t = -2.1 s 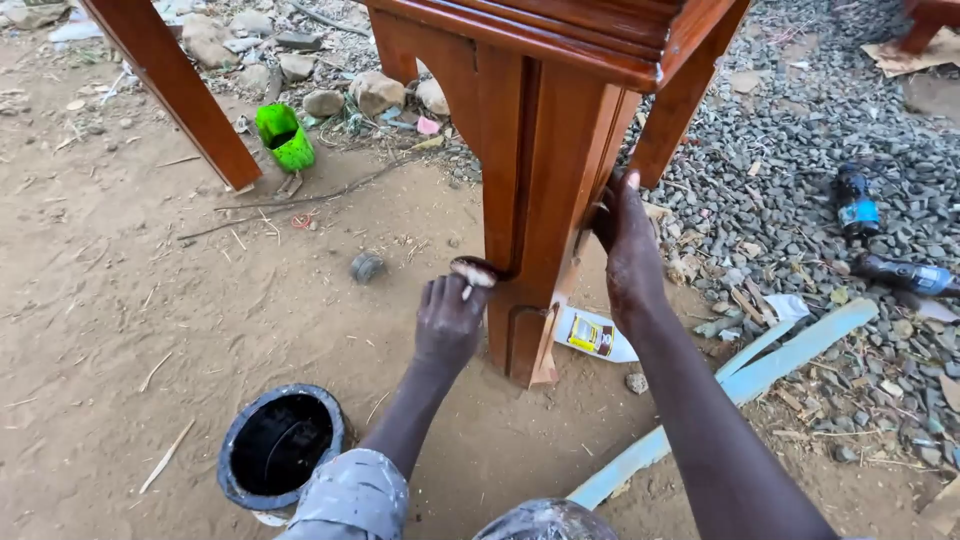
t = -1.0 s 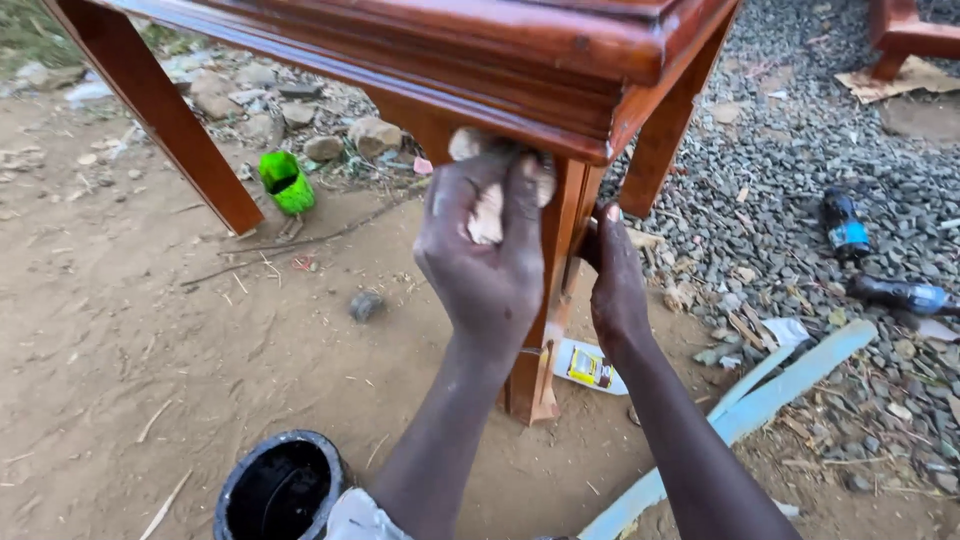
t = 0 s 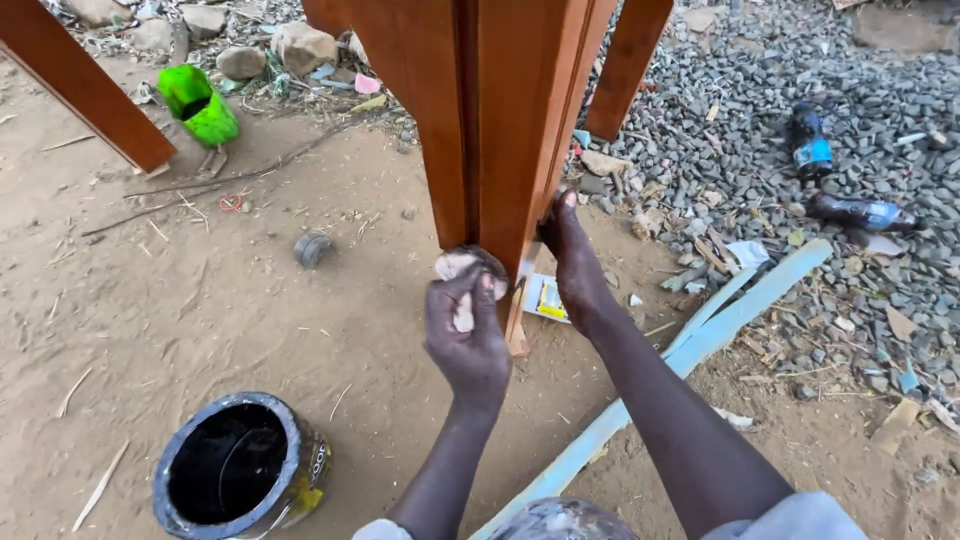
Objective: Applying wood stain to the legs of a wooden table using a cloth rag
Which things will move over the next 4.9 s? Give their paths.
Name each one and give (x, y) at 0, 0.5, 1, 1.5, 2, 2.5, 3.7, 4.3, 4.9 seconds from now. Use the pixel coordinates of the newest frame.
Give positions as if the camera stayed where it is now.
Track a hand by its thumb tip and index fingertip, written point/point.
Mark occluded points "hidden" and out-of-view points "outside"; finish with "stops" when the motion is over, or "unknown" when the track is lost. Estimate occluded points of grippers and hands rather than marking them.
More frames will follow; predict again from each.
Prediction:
stained white cloth rag: (468, 279) (447, 296) (464, 242) (438, 269) (388, 343) (266, 439) (480, 333) (504, 319) (493, 322)
left hand: (488, 279)/(488, 275) (459, 295)/(457, 294) (469, 232)/(462, 241) (433, 252)/(429, 256) (394, 334)/(391, 332) (258, 432)/(262, 429) (487, 317)/(481, 312) (508, 307)/(504, 306) (499, 303)/(497, 308)
right hand: (573, 191)/(546, 188) (578, 186)/(553, 186) (582, 190)/(551, 190) (580, 212)/(566, 207) (552, 286)/(577, 280) (355, 460)/(355, 441) (556, 379)/(558, 362) (583, 394)/(580, 373) (552, 415)/(544, 397)

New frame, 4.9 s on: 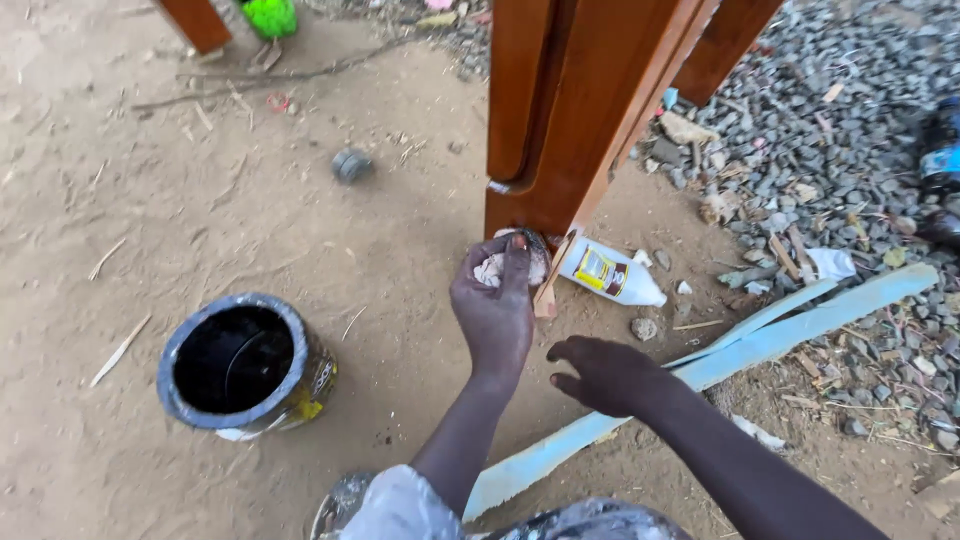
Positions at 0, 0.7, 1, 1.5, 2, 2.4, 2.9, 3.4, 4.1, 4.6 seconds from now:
stained white cloth rag: (511, 261) (503, 320) (512, 305) (516, 289) (486, 273) (473, 250) (481, 302) (482, 304) (488, 327) (508, 331)
left hand: (523, 240)/(520, 246) (496, 307)/(493, 308) (510, 293)/(502, 295) (512, 282)/(503, 282) (482, 262)/(475, 270) (475, 237)/(472, 238) (485, 295)/(475, 294) (471, 298)/(474, 305) (483, 319)/(489, 323) (490, 320)/(498, 320)
right hand: (557, 377)/(552, 357) (600, 401)/(598, 378) (596, 402)/(596, 376) (593, 427)/(589, 401) (569, 426)/(567, 401) (551, 408)/(550, 385) (564, 428)/(566, 406) (560, 425)/(559, 398) (560, 414)/(563, 393) (559, 422)/(564, 402)

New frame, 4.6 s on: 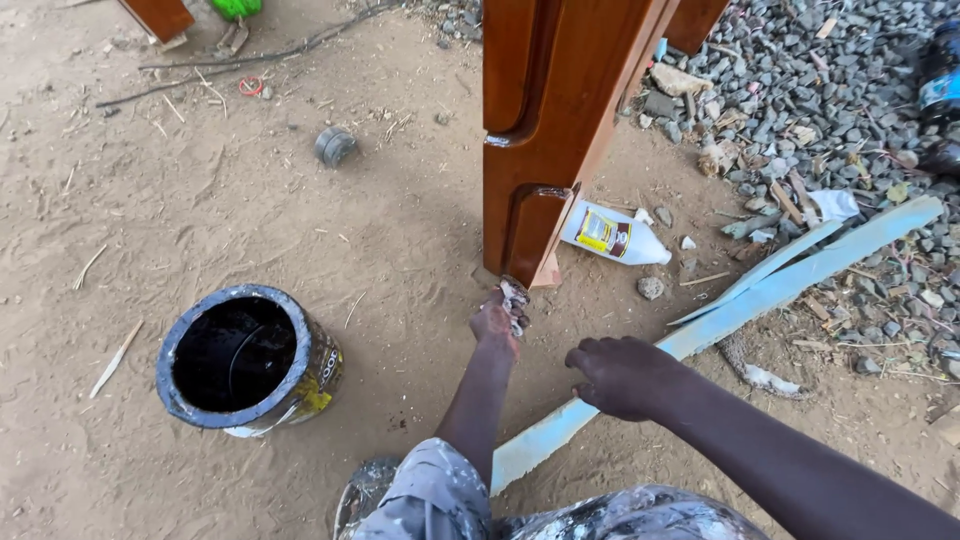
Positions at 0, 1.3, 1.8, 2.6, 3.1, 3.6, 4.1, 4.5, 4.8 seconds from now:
stained white cloth rag: (511, 303) (628, 116) (591, 110) (230, 346) (253, 360) (270, 370) (505, 165) outside outside
left hand: (492, 294)/(501, 293) (610, 165)/(639, 125) (579, 162)/(575, 158) (248, 348)/(234, 332) (287, 345)/(287, 344) (267, 355)/(266, 362) (536, 189)/(543, 143) outside outside
right hand: (575, 386)/(578, 367) (598, 329)/(603, 311) (648, 352)/(648, 331) (464, 359)/(463, 336) (366, 379)/(368, 360) (513, 315)/(535, 330) (658, 95)/(644, 134) outside/(623, 30) outside/(676, 7)

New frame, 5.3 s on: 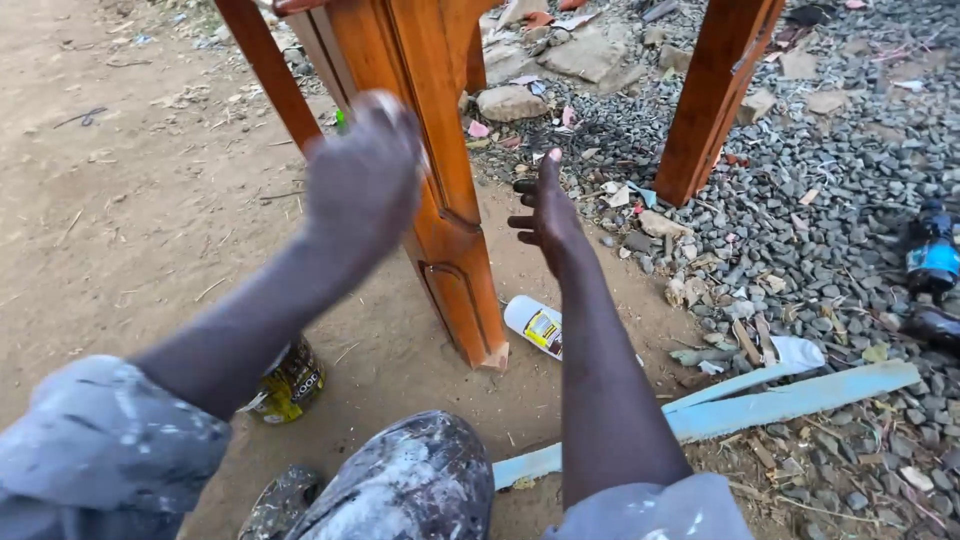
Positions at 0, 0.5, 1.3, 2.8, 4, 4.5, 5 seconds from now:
stained white cloth rag: (381, 108) (494, 288) (506, 344) (465, 294) (242, 348) (291, 372) (320, 225)
left hand: (405, 178)/(407, 167) (499, 310)/(497, 309) (501, 376)/(507, 362) (469, 312)/(471, 310) (242, 337)/(240, 338) (296, 358)/(303, 362) (315, 229)/(338, 210)
right hand: (555, 147)/(516, 187) (616, 203)/(625, 243) (651, 271)/(648, 311) (544, 217)/(556, 253) (269, 369)/(294, 351) (423, 383)/(442, 396) (520, 220)/(529, 235)

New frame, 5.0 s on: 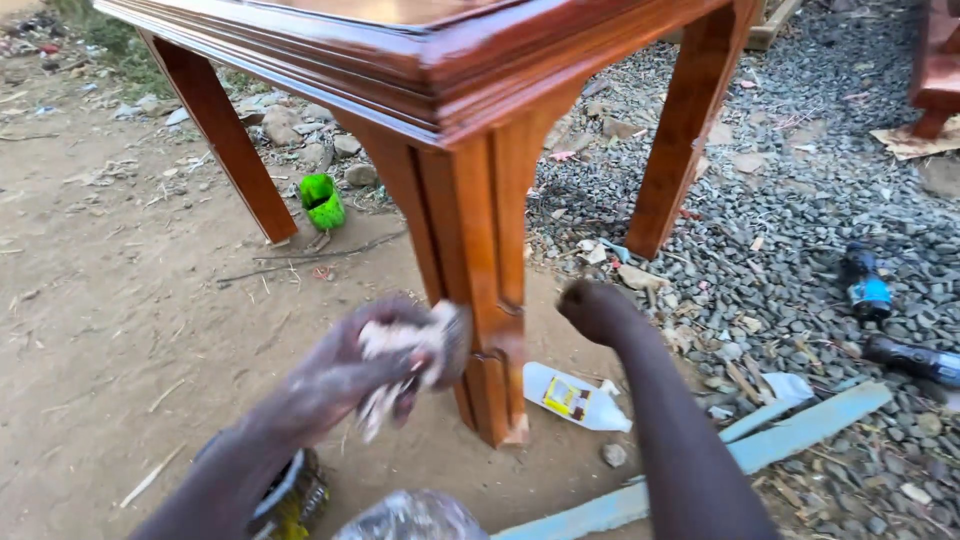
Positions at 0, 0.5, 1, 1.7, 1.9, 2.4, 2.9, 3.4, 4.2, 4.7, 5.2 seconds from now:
stained white cloth rag: (417, 353) (485, 149) (508, 321) (511, 174) (530, 315) (537, 343) (531, 367) (530, 411) (548, 448) (259, 501) (274, 482)
left hand: (420, 361)/(429, 331) (490, 211)/(499, 150) (532, 344)/(520, 320) (524, 219)/(521, 183) (545, 341)/(540, 339) (542, 369)/(545, 365) (539, 388)/(537, 385) (541, 429)/(538, 424) (552, 464)/(550, 457) (274, 494)/(260, 487) (283, 470)/(284, 464)
right hand: (558, 302)/(566, 315) (552, 306)/(554, 296) (602, 341)/(603, 326) (582, 344)/(582, 334) (580, 362)/(579, 344) (606, 373)/(606, 368) (596, 387)/(598, 387) (696, 411)/(707, 410) (617, 378)/(627, 377) (315, 478)/(321, 467) (333, 501)/(350, 485)

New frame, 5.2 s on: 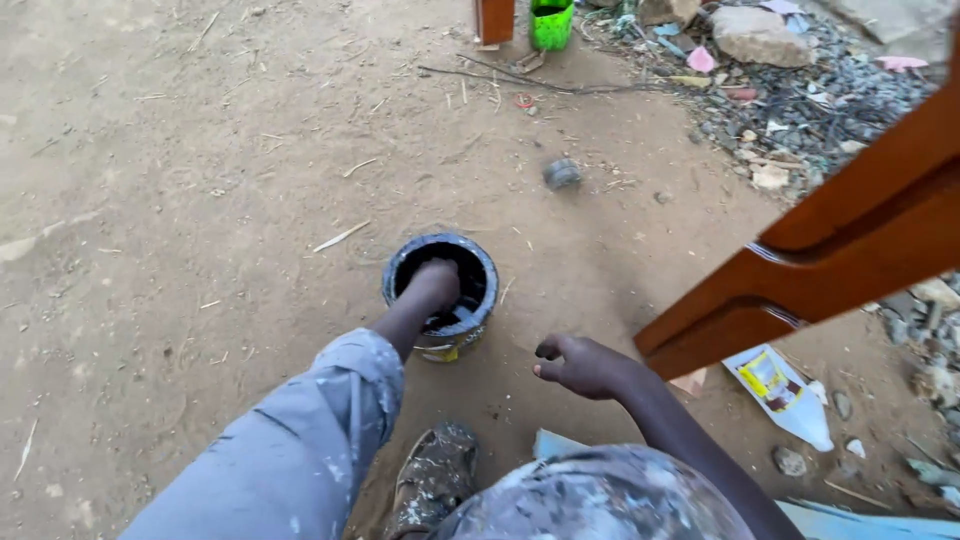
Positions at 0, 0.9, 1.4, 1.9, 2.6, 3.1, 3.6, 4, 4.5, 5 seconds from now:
stained white cloth rag: (503, 331) (559, 316) (847, 394) (802, 317) (756, 332) (698, 375) (706, 390) (861, 359) (843, 342) (849, 343)
left hand: (453, 292)/(454, 287) (565, 326)/(575, 301) (817, 438)/(866, 390) (802, 344)/(798, 334) (759, 366)/(752, 360) (695, 397)/(689, 390) (704, 409)/(696, 416) (843, 401)/(852, 380) (834, 364)/(837, 358) (840, 366)/(845, 364)
right hand: (533, 370)/(541, 357) (603, 406)/(620, 412) (898, 454)/(907, 478) outside/(957, 441) outside outside outside (929, 429)/(901, 416) (903, 397)/(882, 392) (906, 405)/(889, 401)

